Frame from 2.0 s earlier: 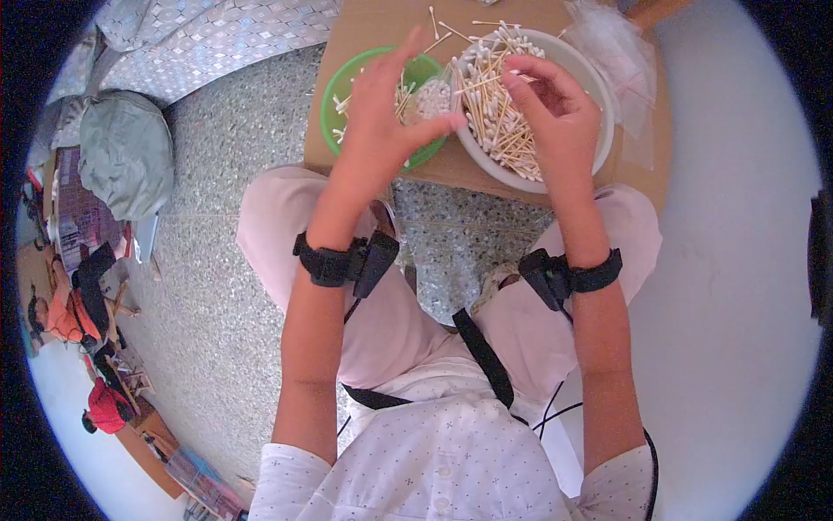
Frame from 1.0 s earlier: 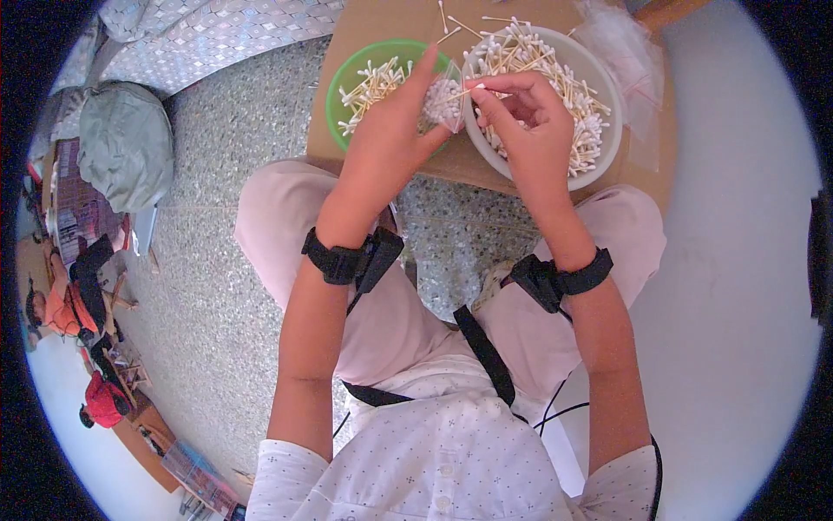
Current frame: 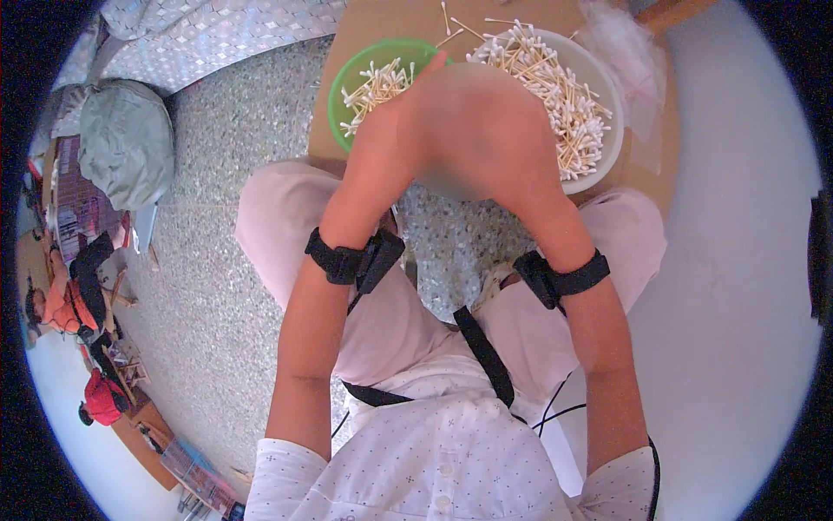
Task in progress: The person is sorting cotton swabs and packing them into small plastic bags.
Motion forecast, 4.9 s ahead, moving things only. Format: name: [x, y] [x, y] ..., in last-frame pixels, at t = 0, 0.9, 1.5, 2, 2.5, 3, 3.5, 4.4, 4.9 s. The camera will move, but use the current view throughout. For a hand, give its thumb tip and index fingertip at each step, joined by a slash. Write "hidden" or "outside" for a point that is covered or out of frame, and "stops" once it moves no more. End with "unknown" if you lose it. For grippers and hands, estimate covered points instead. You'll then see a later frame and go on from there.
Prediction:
wooden cotton swab: hidden hidden [498, 99] [457, 85] [443, 77] [431, 72] [441, 77] hidden hidden
left hand: [443, 133]/[444, 59] [478, 132]/[454, 46] [478, 120]/[484, 97] [451, 96]/[443, 89] [426, 80]/[429, 74] [420, 77]/[422, 70] [431, 91]/[429, 80] [427, 110]/[446, 92] [417, 106]/[437, 82]
right hand: [451, 139]/[453, 113] [539, 98]/[546, 94] [509, 95]/[515, 84] [492, 98]/[495, 93] [473, 110]/[480, 100] [467, 109]/[477, 88] [439, 156]/[451, 77] [455, 133]/[463, 81] [452, 131]/[460, 74]

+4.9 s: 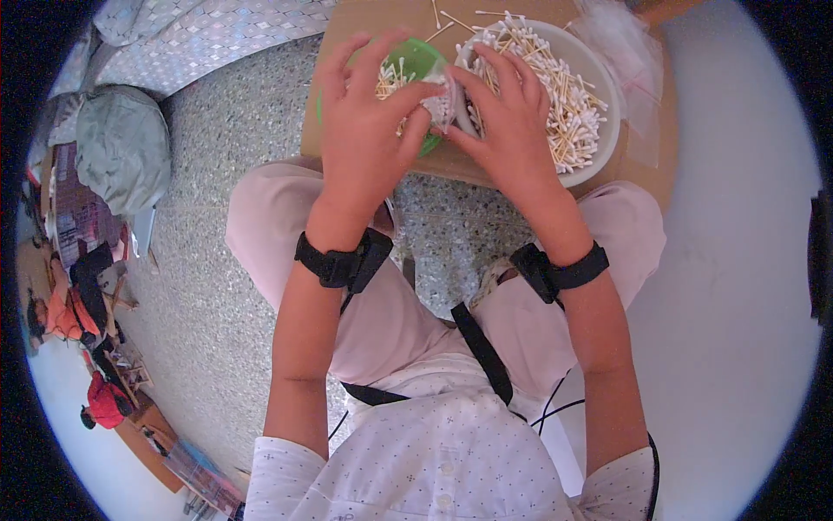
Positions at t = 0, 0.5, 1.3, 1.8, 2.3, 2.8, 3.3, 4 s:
wooden cotton swab: hidden hidden hidden hidden [466, 79] [502, 64] [478, 78] [473, 61]
left hand: [410, 109]/[430, 83] [382, 68]/[398, 55] [440, 100]/[446, 86] [417, 88]/[421, 69] [441, 96]/[439, 84] [472, 78]/[465, 65] [467, 87]/[466, 72] [450, 95]/[432, 32]
right hand: [447, 132]/[454, 74] [474, 99]/[492, 47] [510, 71]/[523, 65] [510, 88]/[521, 78] [473, 97]/[475, 84] [502, 65]/[500, 62] [463, 93]/[472, 84] [493, 69]/[500, 56]

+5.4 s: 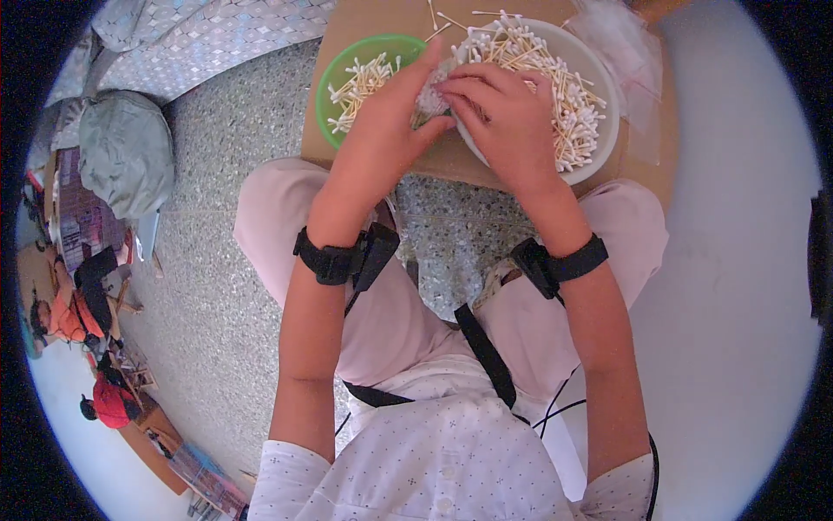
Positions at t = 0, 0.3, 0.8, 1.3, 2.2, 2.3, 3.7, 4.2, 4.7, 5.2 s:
wooden cotton swab: hidden hidden hidden hidden hidden hidden [456, 75] [439, 67] stops
left hand: [448, 124]/[442, 47] [447, 125]/[443, 48] [423, 72]/[423, 35] [407, 61]/[425, 45] [455, 84]/[461, 60] [459, 86]/[466, 61] [455, 87]/[447, 78] [441, 76]/[428, 71] stops
right hand: [455, 97]/[453, 85] [461, 110]/[447, 97] [512, 98]/[512, 87] [507, 98]/[513, 90] [524, 77]/[520, 68] [523, 74]/[519, 64] [462, 110]/[466, 105] [479, 93]/[470, 83] [470, 92]/[466, 90] [500, 76]/[489, 75]

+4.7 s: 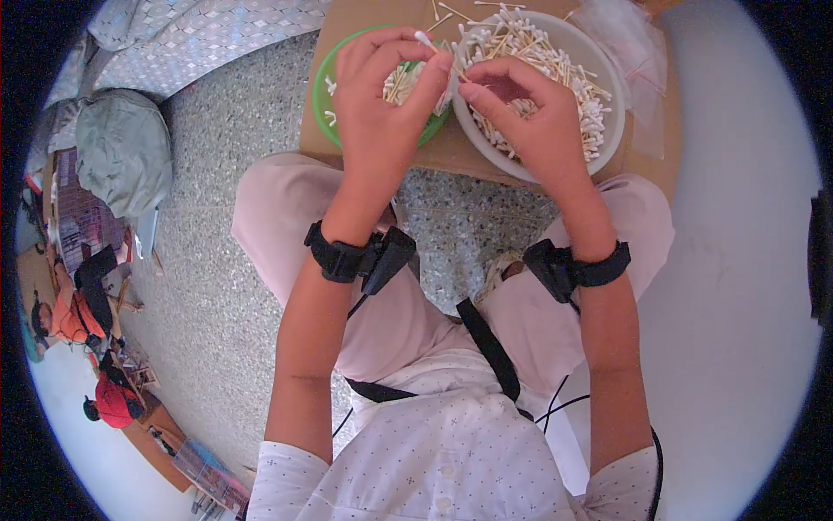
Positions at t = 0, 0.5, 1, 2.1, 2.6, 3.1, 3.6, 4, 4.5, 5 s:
wooden cotton swab: [442, 59] [442, 56] [444, 56] [485, 78] [466, 81] [461, 78] [455, 79] hidden hidden hidden
left hand: [443, 69]/[428, 63] [442, 69]/[428, 62] [443, 70]/[445, 53] [468, 140]/[435, 67] [458, 138]/[435, 76] [459, 130]/[435, 66] [459, 131]/[435, 68] [442, 123]/[431, 63] [448, 116]/[428, 59] [452, 114]/[426, 59]
right hand: [471, 82]/[467, 81] [502, 67]/[490, 66] [483, 77]/[492, 71] [505, 93]/[509, 65] [485, 91]/[494, 72] [477, 89]/[486, 71] [465, 90]/[468, 80] [448, 103]/[447, 91] [487, 83]/[478, 62] [506, 88]/[504, 63]

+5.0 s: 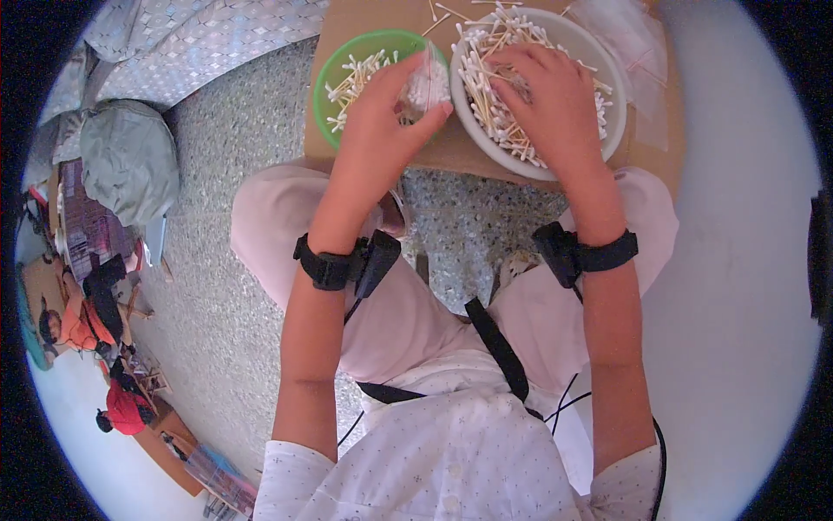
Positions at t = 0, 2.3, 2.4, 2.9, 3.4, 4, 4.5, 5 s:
wooden cotton swab: hidden [484, 70] [483, 65] [457, 70] [458, 87] [452, 86] hidden hidden
left hand: [448, 114]/[421, 62] [443, 103]/[430, 48] [463, 117]/[425, 32] [460, 126]/[423, 34] [445, 108]/[418, 54] [436, 107]/[423, 56] [435, 104]/[426, 56] [424, 102]/[418, 54]
right hand: [501, 86]/[497, 61] [497, 64]/[499, 45] [503, 58]/[509, 45] [479, 82]/[485, 69] [471, 96]/[479, 90] [464, 95]/[472, 89] [454, 100]/[453, 88] [442, 127]/[445, 101]

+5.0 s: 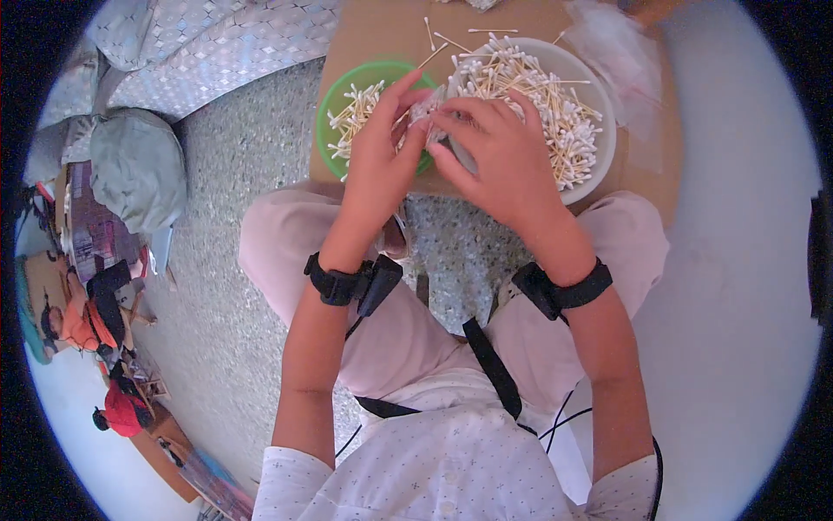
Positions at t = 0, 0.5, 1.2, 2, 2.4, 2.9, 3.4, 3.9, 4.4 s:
small clear bag of cotton swabs: [426, 115] [429, 114] [417, 116] [445, 91] [443, 95] [447, 91] [462, 107] [472, 112] [491, 141]
left hand: [424, 124]/[418, 76] [430, 124]/[420, 77] [412, 118]/[408, 77] [427, 114]/[412, 75] [444, 129]/[418, 75] [427, 113]/[407, 84] [424, 118]/[428, 106] [431, 125]/[428, 107] [449, 147]/[453, 130]
right hand: [441, 149]/[444, 123] [440, 142]/[443, 119] [439, 139]/[437, 109] [455, 135]/[460, 60] [445, 142]/[451, 62] [479, 99]/[505, 50] [497, 84]/[481, 64] [482, 99]/[475, 78] [502, 128]/[491, 100]

